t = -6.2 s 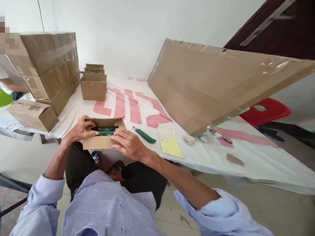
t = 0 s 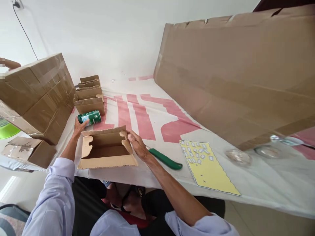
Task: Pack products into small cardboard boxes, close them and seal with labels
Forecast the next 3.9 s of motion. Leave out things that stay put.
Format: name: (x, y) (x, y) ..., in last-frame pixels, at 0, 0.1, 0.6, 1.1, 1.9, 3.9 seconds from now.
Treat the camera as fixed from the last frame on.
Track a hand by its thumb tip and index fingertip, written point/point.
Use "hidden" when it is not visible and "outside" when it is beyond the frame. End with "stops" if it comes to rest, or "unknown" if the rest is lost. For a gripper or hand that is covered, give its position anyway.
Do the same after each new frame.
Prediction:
small open cardboard box: (107, 148) (108, 149) (108, 151) (107, 150) (107, 152) (94, 155)
green can: (88, 117) (89, 119) (89, 114) (88, 111) (94, 104) (94, 104)
right hand: (127, 134)/(120, 132) (130, 135)/(120, 133) (132, 139)/(119, 137) (131, 139)/(119, 137) (130, 143)/(119, 139) (124, 165)/(119, 149)

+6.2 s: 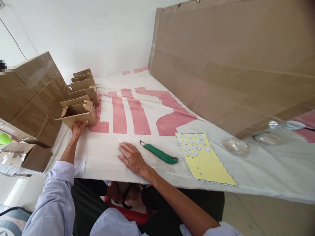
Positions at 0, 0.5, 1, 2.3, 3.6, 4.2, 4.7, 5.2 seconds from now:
small open cardboard box: hidden (79, 108) hidden (72, 114) stops
small closed cardboard box with white label: (26, 157) (26, 157) (26, 157) (26, 157) (38, 158) (93, 159) (97, 162) (109, 166)
right hand: (120, 154)/(116, 149) (120, 154)/(117, 150) (119, 154)/(117, 150) (146, 148)/(146, 143) (147, 150)/(148, 146) (147, 149)/(148, 144) stops

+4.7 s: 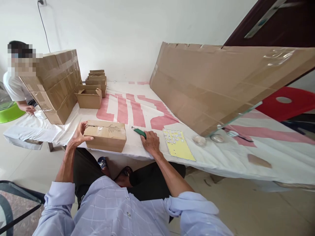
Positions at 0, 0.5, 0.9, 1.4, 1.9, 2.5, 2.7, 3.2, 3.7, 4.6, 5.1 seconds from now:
small closed cardboard box with white label: (105, 136) (114, 139) (119, 139) (128, 138) (131, 137) (120, 137) (119, 135) (120, 132) stops
left hand: (93, 139)/(88, 125) (99, 146)/(94, 130) (105, 151)/(98, 131) (114, 152)/(106, 128) (119, 150)/(108, 128) (108, 154)/(99, 132) (106, 150)/(96, 128) (115, 147)/(103, 123) (122, 146)/(112, 121) stops
right hand: (142, 136)/(143, 132) (143, 136)/(143, 132) (144, 137)/(143, 133) (145, 139)/(144, 136) (145, 139)/(144, 135) (144, 128)/(135, 129) (142, 128)/(135, 130) (132, 118)/(127, 116) (118, 123)/(117, 126) stops

